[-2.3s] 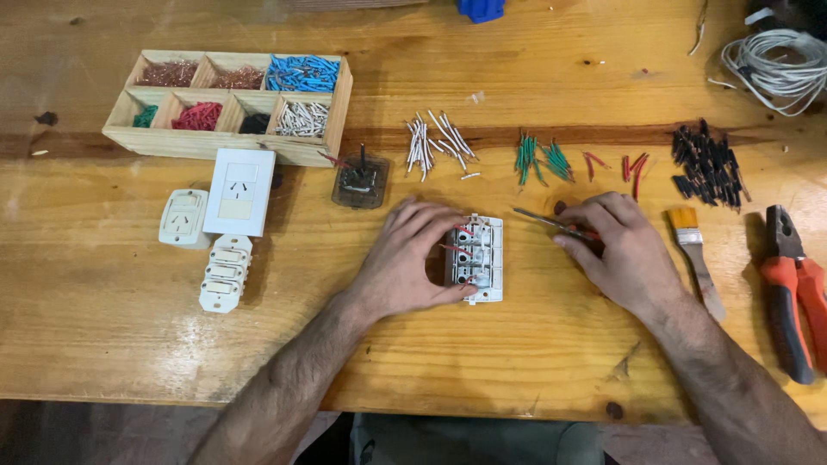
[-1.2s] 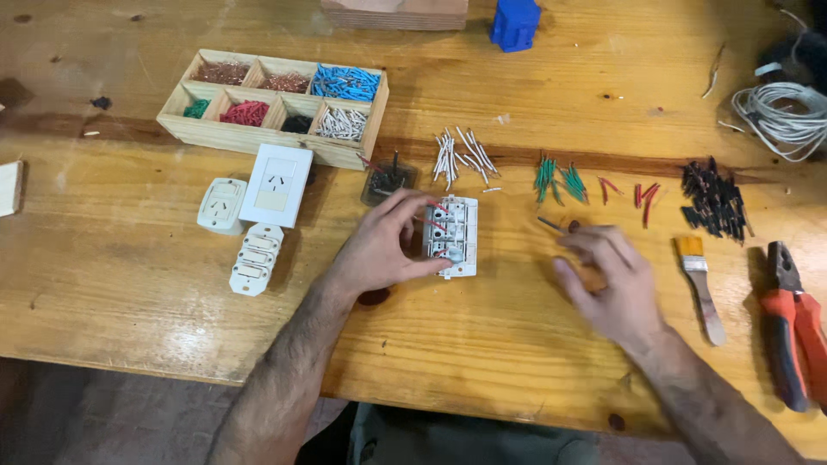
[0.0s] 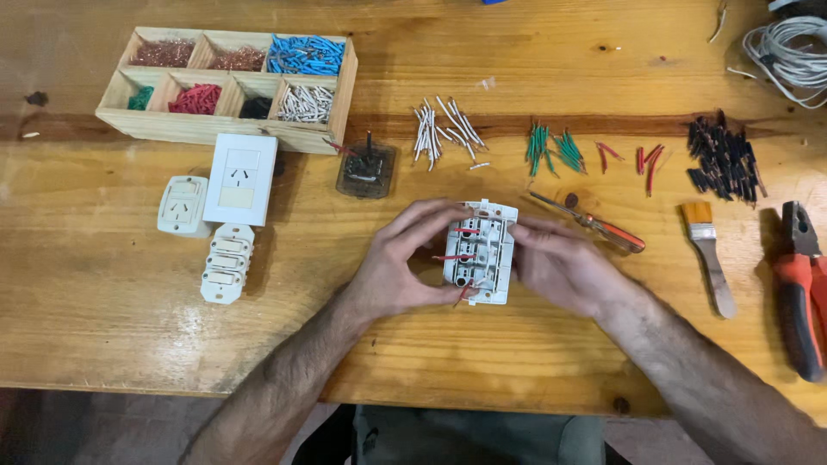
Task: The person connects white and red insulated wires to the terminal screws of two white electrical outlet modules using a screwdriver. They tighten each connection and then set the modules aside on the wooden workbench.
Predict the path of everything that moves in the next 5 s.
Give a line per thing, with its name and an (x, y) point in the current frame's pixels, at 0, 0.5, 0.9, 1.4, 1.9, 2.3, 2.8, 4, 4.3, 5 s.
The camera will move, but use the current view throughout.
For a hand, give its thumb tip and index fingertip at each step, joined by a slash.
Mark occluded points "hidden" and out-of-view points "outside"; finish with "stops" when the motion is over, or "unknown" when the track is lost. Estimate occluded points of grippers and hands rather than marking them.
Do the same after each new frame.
white outlet module with red wires: (481, 253) (479, 249) (476, 243) (476, 244) (473, 243) (474, 245) (475, 242) (469, 249) (444, 232) (374, 235)
left hand: (475, 301)/(471, 212) (473, 297)/(465, 208) (472, 292)/(461, 206) (469, 287)/(460, 202) (464, 285)/(453, 200) (467, 286)/(457, 202) (464, 287)/(459, 204) (463, 291)/(459, 209) (445, 267)/(435, 193) (372, 268)/(365, 199)
right hand: (502, 226)/(476, 218) (501, 218)/(479, 221) (499, 237)/(477, 240) (497, 235)/(482, 246) (494, 242)/(485, 265) (494, 256)/(490, 281) (495, 259)/(495, 286) (495, 261)/(485, 259) (499, 260)/(487, 242) (490, 276)/(478, 271)

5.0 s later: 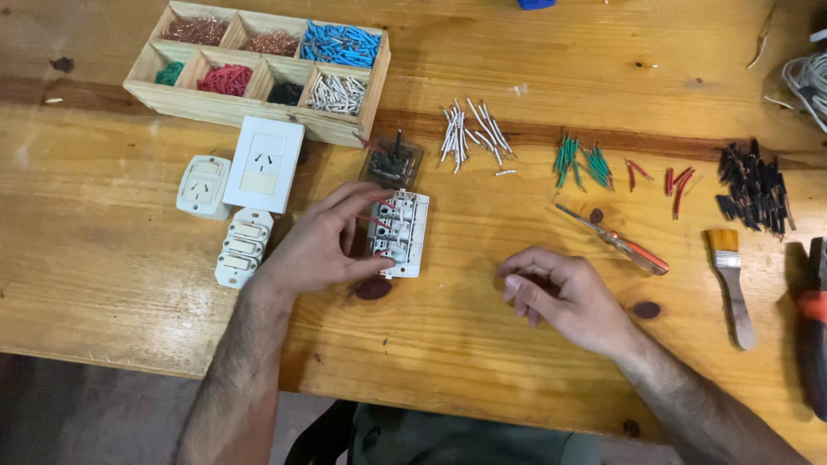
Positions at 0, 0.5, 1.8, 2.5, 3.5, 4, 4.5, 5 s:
white outlet module with red wires: (398, 232) (378, 244) (343, 196) (346, 189) stops
cream triple switch module: (243, 248) (243, 248) (243, 248) (243, 248) (466, 247) (517, 238) (520, 247) (526, 255)
left hand: (393, 266)/(392, 196) (366, 276)/(373, 205) (339, 226)/(320, 173) (303, 233)/(284, 201) (467, 280)/(460, 232) (511, 238)/(529, 230) (513, 244)/(523, 226) (516, 251)/(519, 229)
right hand: (511, 285)/(498, 279) (510, 290)/(498, 285) (413, 214)/(410, 188) (418, 219)/(410, 195) (491, 298)/(493, 232) (542, 270)/(557, 212) (536, 275)/(550, 221) (539, 278)/(547, 227)

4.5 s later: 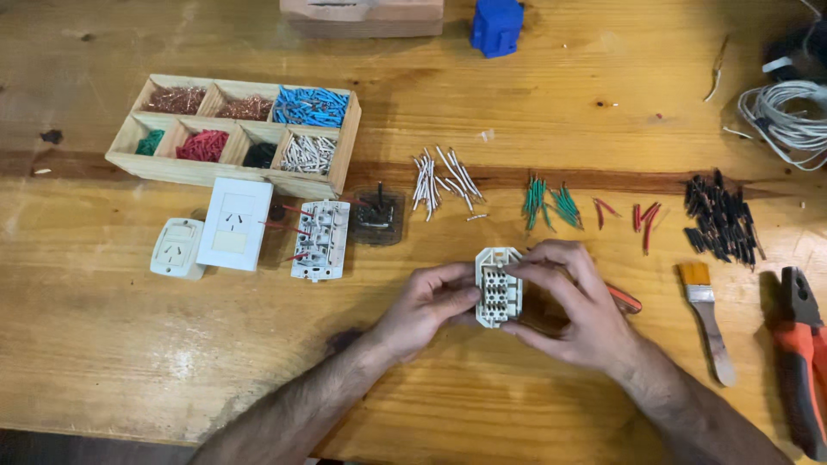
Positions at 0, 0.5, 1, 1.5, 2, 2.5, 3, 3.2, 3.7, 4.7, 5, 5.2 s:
left hand: (484, 291)/(494, 271) (487, 297)/(489, 274) (478, 309)/(488, 257) (487, 323)/(492, 264) (488, 324)/(492, 265) (488, 325)/(493, 266) (489, 327)/(492, 268) (493, 329)/(495, 271) (494, 328)/(497, 271) (490, 311)/(464, 288) (483, 305)/(478, 268) (484, 308)/(479, 273)
right hand: (505, 323)/(512, 271) (510, 326)/(511, 277) (502, 322)/(507, 273) (502, 317)/(503, 270) (508, 311)/(505, 273) (505, 309)/(504, 274) (507, 308)/(505, 275) (508, 310)/(507, 277) (509, 309)/(506, 277) (518, 297)/(517, 274) (515, 303)/(513, 277) (514, 308)/(509, 286)

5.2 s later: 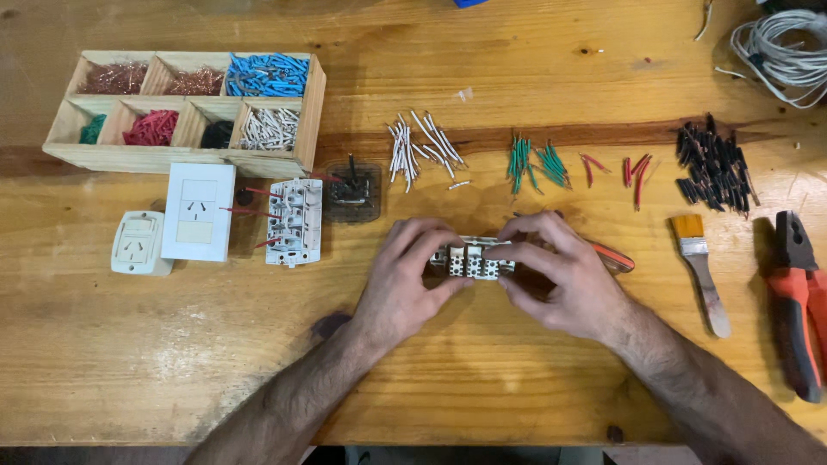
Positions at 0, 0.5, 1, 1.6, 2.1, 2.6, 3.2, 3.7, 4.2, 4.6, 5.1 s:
short white wire: hidden hidden hidden hidden hidden hidden hidden (414, 109) (506, 214) (503, 244) (513, 254)
left hand: (467, 280)/(459, 243) (468, 279)/(461, 248) (469, 279)/(470, 250) (472, 279)/(469, 249) (471, 284)/(465, 251) (460, 286)/(457, 252) (465, 282)/(458, 248) (465, 287)/(458, 248) (445, 235)/(423, 202) (459, 245)/(459, 234) (457, 247)/(458, 242)
right hand: (498, 277)/(490, 255) (497, 277)/(488, 253) (492, 281)/(484, 250) (495, 264)/(490, 249) (496, 237)/(493, 233) (420, 186)/(410, 163) (425, 149)/(414, 136) (432, 118)/(430, 127) (511, 218)/(510, 213) (518, 247)/(513, 243) (507, 253)/(504, 250)

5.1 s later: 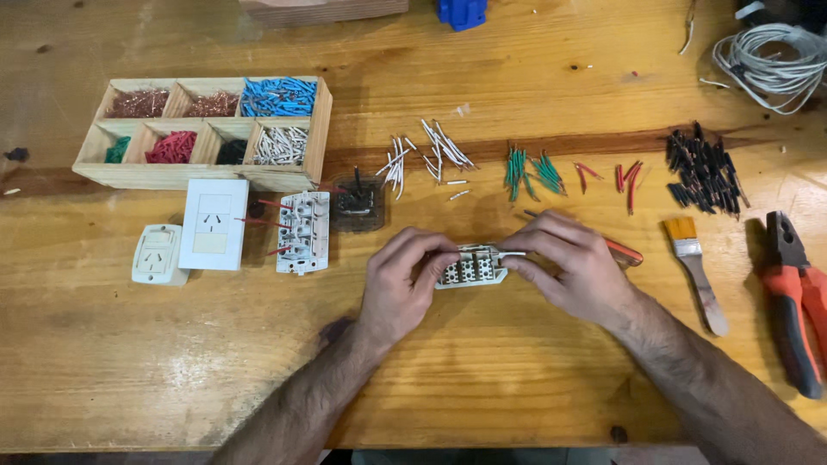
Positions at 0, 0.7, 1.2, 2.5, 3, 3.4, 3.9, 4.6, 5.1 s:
short white wire: (509, 254) (507, 251) (483, 268) (484, 267) (485, 264) (499, 261) (548, 237) (559, 251) (559, 253)
left hand: (457, 249)/(457, 245) (465, 260)/(458, 238) (477, 268)/(475, 267) (479, 268)/(474, 268) (473, 263)/(468, 265) (465, 258)/(461, 263) (437, 244)/(432, 243) (474, 289)/(464, 251) (474, 287)/(465, 254)
right hand: (504, 254)/(501, 251) (505, 251)/(503, 252) (489, 269)/(486, 271) (491, 265)/(490, 266) (487, 262)/(489, 263) (497, 255)/(500, 260) (541, 237)/(545, 235) (548, 257)/(550, 251) (548, 257)/(551, 254)

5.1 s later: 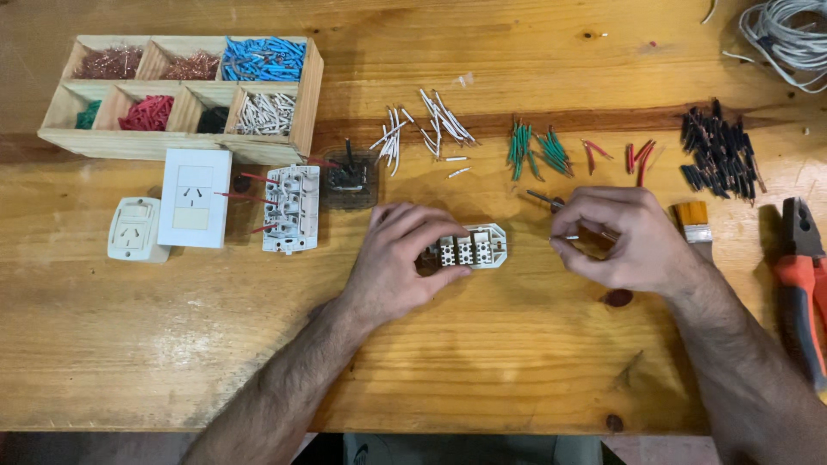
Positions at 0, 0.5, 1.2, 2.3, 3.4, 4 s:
short white wire: (565, 236) (545, 244) (540, 243) (505, 255) (504, 257) (493, 259)
left hand: (473, 270)/(464, 235) (468, 271)/(465, 239) (466, 270)/(463, 239) (473, 277)/(471, 247) (440, 256)/(443, 252) (445, 268)/(450, 263)
right hand: (553, 241)/(556, 237) (533, 252)/(533, 245) (536, 250)/(534, 244) (506, 261)/(505, 255) (502, 264)/(505, 257) (485, 275)/(482, 255)

